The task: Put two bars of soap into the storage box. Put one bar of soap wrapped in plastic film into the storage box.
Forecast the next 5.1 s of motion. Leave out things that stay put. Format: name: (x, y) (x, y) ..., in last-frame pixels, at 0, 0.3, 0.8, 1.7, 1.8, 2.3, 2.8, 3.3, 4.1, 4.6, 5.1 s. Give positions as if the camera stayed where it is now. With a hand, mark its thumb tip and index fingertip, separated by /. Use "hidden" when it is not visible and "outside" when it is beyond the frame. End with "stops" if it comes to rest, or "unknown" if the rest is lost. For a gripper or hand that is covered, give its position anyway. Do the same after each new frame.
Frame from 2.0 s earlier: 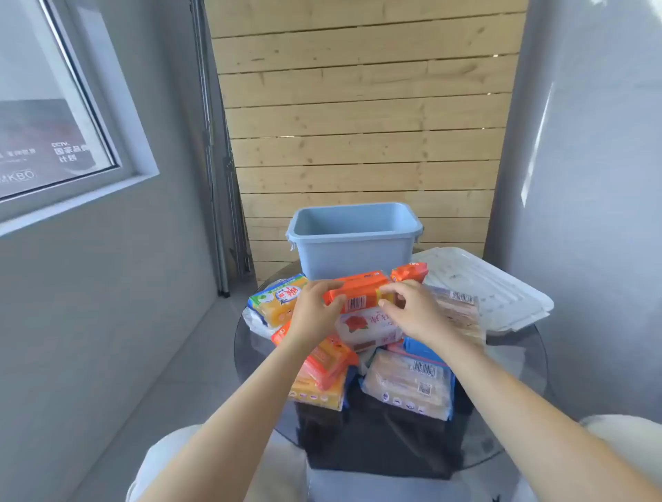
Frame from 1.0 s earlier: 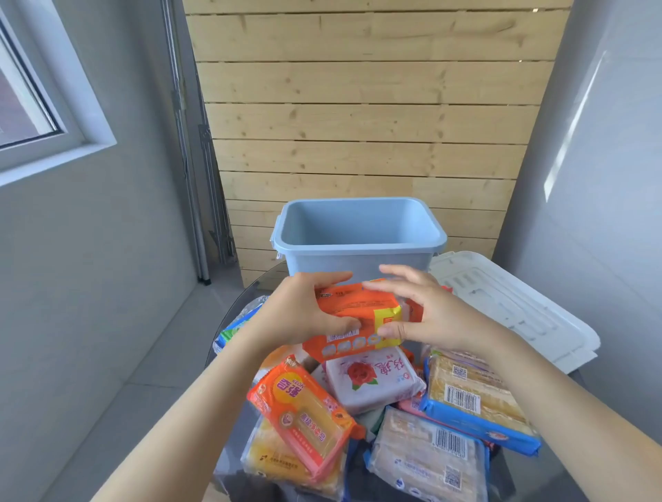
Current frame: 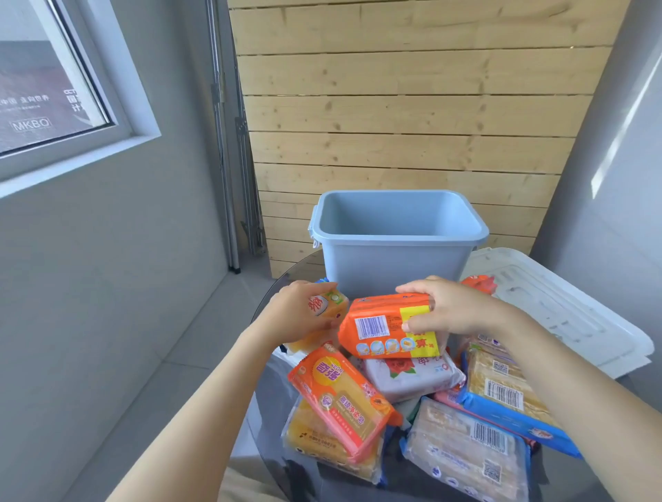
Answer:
orange soap pack with barcode and yellow patch: (391, 326) (391, 327) (419, 179) (364, 226) (365, 228) (363, 227) (363, 227) (363, 227) hidden hidden hidden
yellow soap pack with green and blue trim: (319, 314) (309, 300) (333, 191) (328, 197) (329, 200) (328, 200) (349, 198) (374, 234) (361, 228) stops
white soap wrapped in clear plastic film: (292, 355) (292, 355) (292, 355) (292, 355) (292, 355) (292, 355) (292, 355) (292, 355) (292, 355) (292, 355) (311, 325)
left hand: (339, 318)/(336, 281) (327, 303)/(327, 261) (355, 185)/(345, 152) (342, 183)/(341, 171) (344, 183)/(338, 168) (342, 183)/(334, 167) (367, 202)/(359, 163) (376, 238)/(392, 220) (385, 212)/(382, 206) (322, 259)/(329, 254) (303, 301)/(287, 308)
right hand: (400, 325)/(391, 289) (387, 326)/(391, 305) (419, 202)/(421, 167) (368, 253)/(365, 233) (369, 252)/(366, 236) (383, 231)/(386, 230) (397, 187)/(390, 205) (392, 197)/(379, 229) (396, 192)/(397, 212) (346, 278)/(347, 280) (334, 318)/(355, 332)

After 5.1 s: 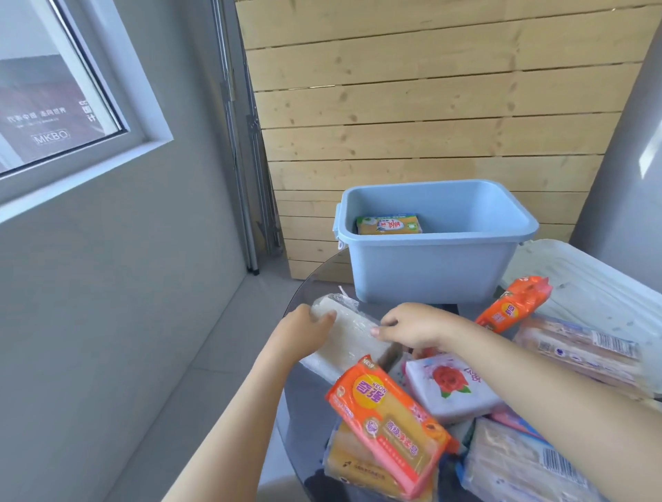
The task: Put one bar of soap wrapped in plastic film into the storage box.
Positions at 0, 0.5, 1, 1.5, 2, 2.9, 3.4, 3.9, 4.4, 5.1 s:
white soap wrapped in clear plastic film: (346, 338) (342, 344) (343, 343) (336, 324) (337, 317) (349, 329) (340, 329) (347, 333) stops
left hand: (332, 309)/(314, 316) (339, 296)/(323, 311) (334, 284)/(323, 306) (314, 271)/(310, 281) (309, 290)/(291, 273) (323, 302)/(300, 273) (313, 354)/(316, 284) (317, 294)/(321, 299) (325, 300)/(329, 301) (333, 308)/(330, 310)
right hand: (369, 327)/(393, 342) (363, 346)/(357, 337) (361, 348)/(351, 328) (353, 325)/(338, 295) (370, 307)/(342, 290) (353, 334)/(343, 289) (337, 326)/(324, 305) (338, 303)/(335, 301) (343, 303)/(350, 301) (346, 299)/(348, 302)

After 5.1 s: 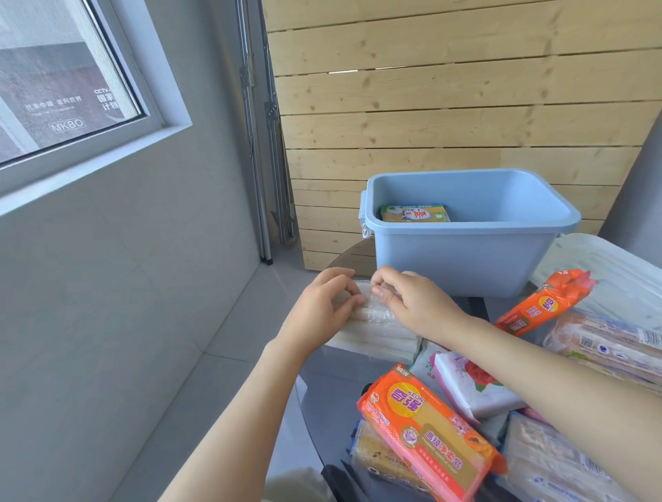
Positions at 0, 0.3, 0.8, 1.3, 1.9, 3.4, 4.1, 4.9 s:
white soap wrapped in clear plastic film: (374, 324) (374, 322) (373, 320) (371, 318) (405, 228) (484, 207) (497, 205) (480, 218)
left hand: (360, 296)/(355, 299) (362, 340)/(360, 300) (356, 333)/(360, 294) (358, 336)/(360, 292) (386, 241)/(391, 189) (472, 215)/(466, 182) (480, 216)/(468, 185) (475, 215)/(464, 193)
right hand: (374, 288)/(375, 291) (376, 318)/(367, 304) (386, 350)/(371, 298) (387, 346)/(382, 298) (424, 254)/(409, 207) (498, 217)/(484, 192) (509, 202)/(482, 188) (499, 230)/(491, 200)

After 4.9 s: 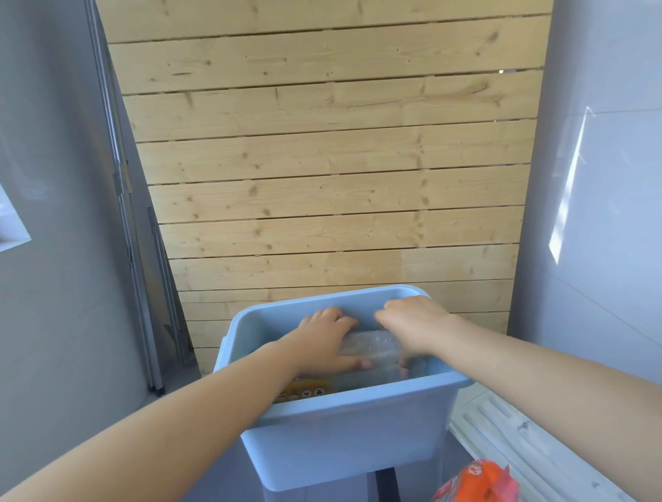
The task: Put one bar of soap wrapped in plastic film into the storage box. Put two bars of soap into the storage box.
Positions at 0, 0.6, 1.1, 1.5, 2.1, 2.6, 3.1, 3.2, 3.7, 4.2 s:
yellow soap pack with green and blue trim: (305, 389) (305, 389) (305, 389) (306, 373) (308, 365) (305, 363) (280, 408) stops
left hand: (368, 355)/(356, 320) (357, 359)/(355, 341) (345, 375)/(346, 322) (321, 382)/(337, 326) (322, 382)/(301, 329) (329, 370)/(309, 326) (326, 425)/(336, 404) outside/(352, 485) outside outside
right hand: (400, 370)/(387, 327) (394, 363)/(386, 344) (391, 366)/(392, 344) (384, 354)/(373, 328) (384, 359)/(387, 332) (377, 354)/(373, 323) (385, 403)/(365, 382) (397, 465)/(378, 447) outside outside

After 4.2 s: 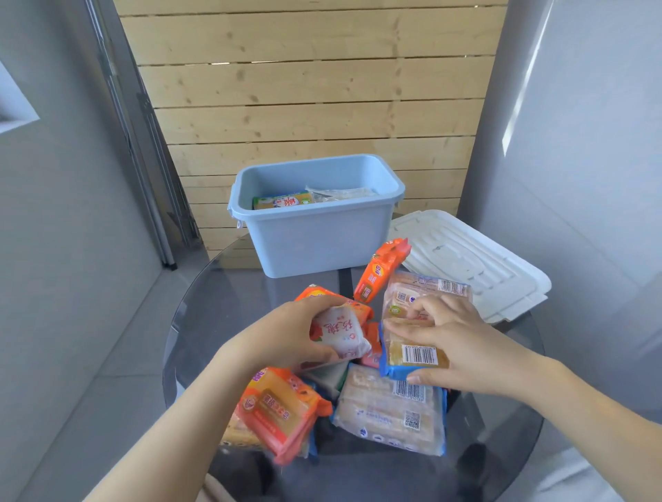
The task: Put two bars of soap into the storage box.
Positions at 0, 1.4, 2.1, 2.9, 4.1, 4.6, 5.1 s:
white soap pack with red rose: (335, 333) (312, 348) (313, 341) (314, 200) hidden hidden hidden
amber soap pack with blue edge and barcode: (422, 350) (333, 317) (324, 306) (315, 172) (300, 214) hidden hidden
left hand: (336, 349)/(349, 296) (293, 299)/(293, 327) (292, 287)/(298, 294) (292, 159)/(293, 170) (287, 182)/(288, 199) (288, 167)/(302, 201) (290, 167)/(301, 202)
right hand: (402, 375)/(379, 318) (349, 305)/(372, 306) (343, 281)/(341, 294) (331, 147)/(335, 169) (321, 198)/(321, 209) (306, 187)/(297, 213) (308, 183)/(314, 211)

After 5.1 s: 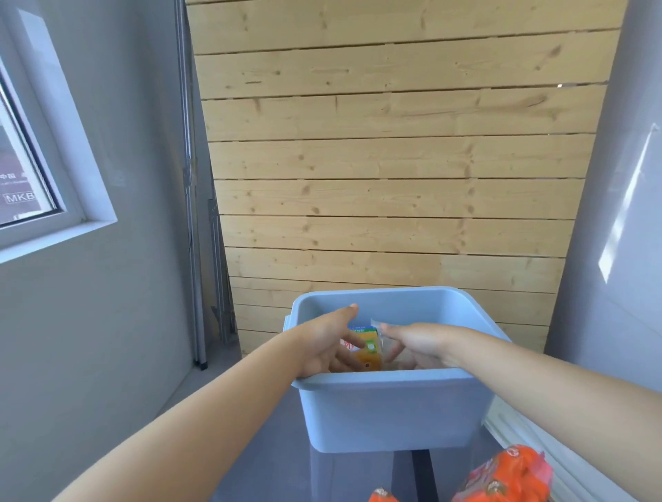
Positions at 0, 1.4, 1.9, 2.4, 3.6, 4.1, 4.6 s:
orange soap pack with yellow round logo: (507, 478) (493, 493) outside outside (424, 449) (446, 314) (439, 318)
orange and pink soap pack with yellow round logo: (382, 497) (382, 497) (382, 497) outside (407, 449) (427, 339) (449, 349)
left hand: (357, 307)/(366, 347) (431, 457)/(458, 461) (371, 478)/(384, 489) outside/(380, 501) (385, 435)/(387, 447) (416, 295)/(419, 317) (392, 289)/(407, 343)
right hand: (377, 326)/(382, 364) (488, 501)/(495, 463) outside outside/(396, 486) outside/(410, 407) (490, 380)/(433, 285) (487, 341)/(427, 309)

